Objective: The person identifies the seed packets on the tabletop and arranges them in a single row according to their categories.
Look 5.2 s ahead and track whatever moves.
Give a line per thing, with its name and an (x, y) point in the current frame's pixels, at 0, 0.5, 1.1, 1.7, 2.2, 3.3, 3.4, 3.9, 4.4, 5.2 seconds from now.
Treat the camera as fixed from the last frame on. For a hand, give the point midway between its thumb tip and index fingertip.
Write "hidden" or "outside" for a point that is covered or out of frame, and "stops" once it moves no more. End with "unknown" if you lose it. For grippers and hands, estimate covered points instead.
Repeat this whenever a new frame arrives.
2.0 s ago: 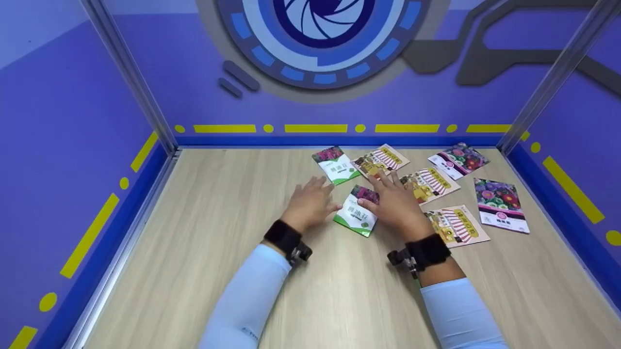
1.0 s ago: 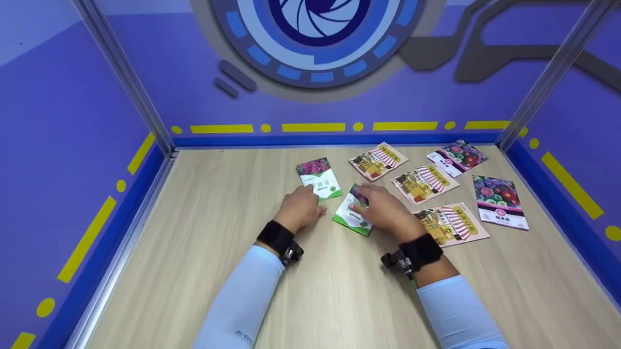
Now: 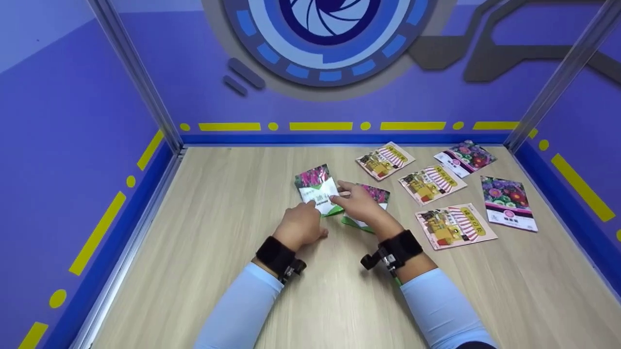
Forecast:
green and white lupine seed packet: (319, 190) (325, 190) (332, 175) (336, 166) (340, 165) (348, 164) (348, 165) (347, 165) (339, 165) (327, 186)
left hand: (325, 229) (327, 229) (319, 196) (320, 180) (325, 184) (329, 184) (329, 184) (330, 184) (322, 182) (313, 195)
right hand: (337, 193) (339, 196) (351, 187) (355, 180) (360, 179) (368, 180) (369, 179) (369, 179) (364, 182) (359, 202)

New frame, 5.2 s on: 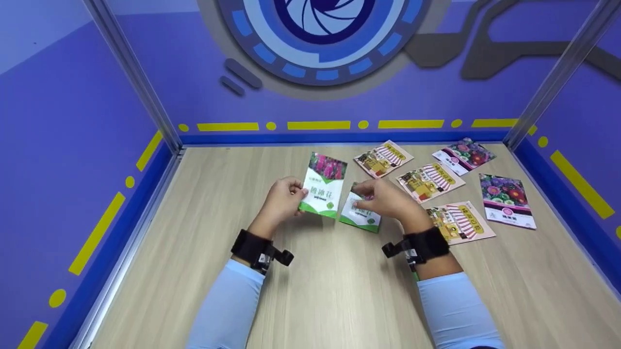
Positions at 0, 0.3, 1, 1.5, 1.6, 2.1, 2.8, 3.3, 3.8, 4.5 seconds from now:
green and white lupine seed packet: (323, 185) (311, 194) (286, 201) (277, 200) (269, 199) (232, 196) (211, 197) stops
green and white lupine seed packet: (363, 208) (363, 208) (363, 208) (363, 208) (363, 208) (363, 208) (363, 208) (361, 207) (340, 209) (331, 213)
left hand: (310, 194) (299, 201) (278, 210) (287, 214) (279, 213) (243, 206) (220, 208) (258, 195) (324, 220) (330, 230)
right hand: (356, 200) (363, 207) (365, 214) (365, 214) (365, 214) (365, 214) (366, 214) (365, 214) (348, 216) (342, 227)

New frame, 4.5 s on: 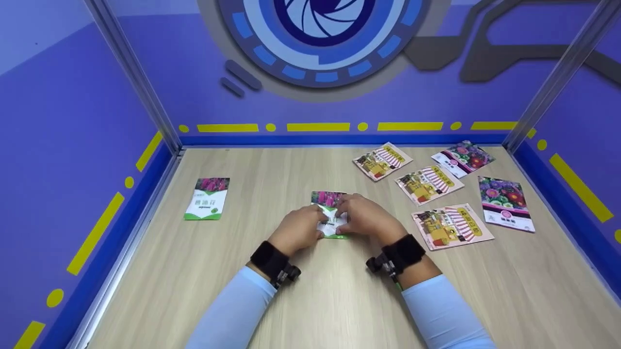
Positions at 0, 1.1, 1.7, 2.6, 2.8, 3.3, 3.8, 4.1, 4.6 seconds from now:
green and white lupine seed packet: (329, 214) (316, 212) (288, 205) (250, 198) (245, 198) stops
left hand: (329, 232) (319, 227) (291, 219) (257, 212) (251, 212) (249, 209) (266, 207) (280, 203) (318, 214)

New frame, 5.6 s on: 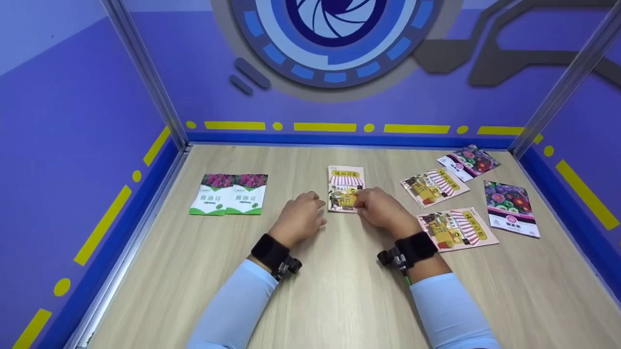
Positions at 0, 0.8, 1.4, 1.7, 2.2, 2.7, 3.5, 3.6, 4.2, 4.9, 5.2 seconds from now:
pink seed packet with striped awning: (346, 189) (314, 200) (300, 198) (292, 196) (286, 194) stops
pink seed packet with striped awning: (435, 186) (435, 186) (435, 186) (435, 186) (435, 186) (435, 186) (435, 186) (435, 186) (434, 186) (395, 188) (371, 190)
left hand: (329, 216) (320, 219) (309, 218) (302, 215) (295, 215) (294, 215) (331, 215) (335, 218) (348, 222) (348, 223) (342, 221)
right hand: (360, 213) (327, 230) (327, 229) (327, 229) (327, 230) (327, 230) (372, 199) (385, 196) (426, 208) (395, 206) (377, 214)

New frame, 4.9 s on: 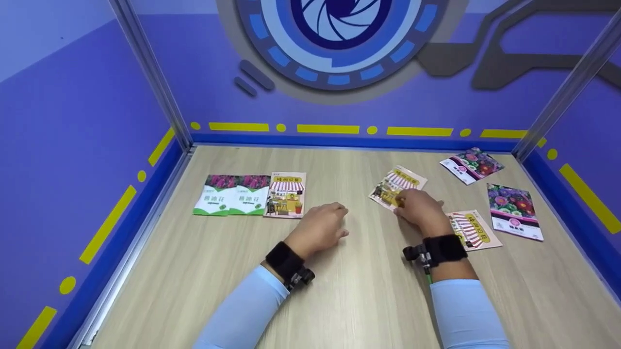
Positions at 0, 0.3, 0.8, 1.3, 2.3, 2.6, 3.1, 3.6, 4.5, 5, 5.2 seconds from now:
pink seed packet with striped awning: (398, 190) (374, 192) (343, 197) (331, 197) (323, 196) stops
pink seed packet with striped awning: (462, 232) (462, 232) (462, 232) (462, 232) (462, 232) (462, 232) (462, 232) (458, 234) (401, 198) (380, 197) (373, 196)
left hand: (351, 224) (345, 222) (343, 230) (336, 233) (327, 228) (326, 228) (331, 226) (336, 226) (343, 220) (344, 214) (341, 218)
right hand: (398, 208) (380, 216) (354, 217) (348, 225) (344, 229) (348, 225) (409, 214) (439, 225) (391, 211) (379, 212) (372, 211)

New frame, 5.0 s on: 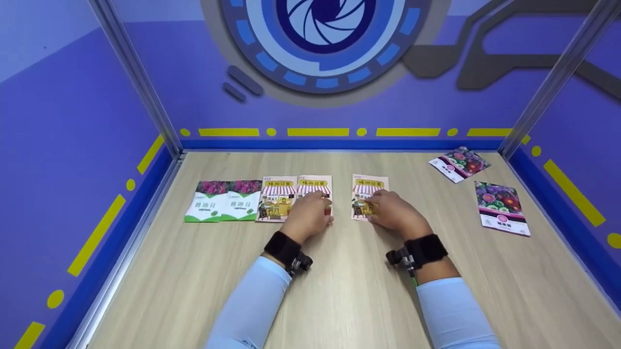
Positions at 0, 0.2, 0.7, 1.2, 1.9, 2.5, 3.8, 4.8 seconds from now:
pink seed packet with striped awning: (371, 198) (364, 198) (352, 198) stops
dark multicolored flower seed packet: (459, 165) (459, 165) (459, 165) (459, 165) (459, 165) (459, 165) (454, 164) (407, 188)
left hand: (335, 216) (333, 220) (335, 218) (335, 221) (329, 223) (339, 221) (359, 242) (358, 233)
right hand: (371, 213) (364, 212) (354, 213) (352, 215) (352, 216) (357, 211) (435, 189) (413, 204)

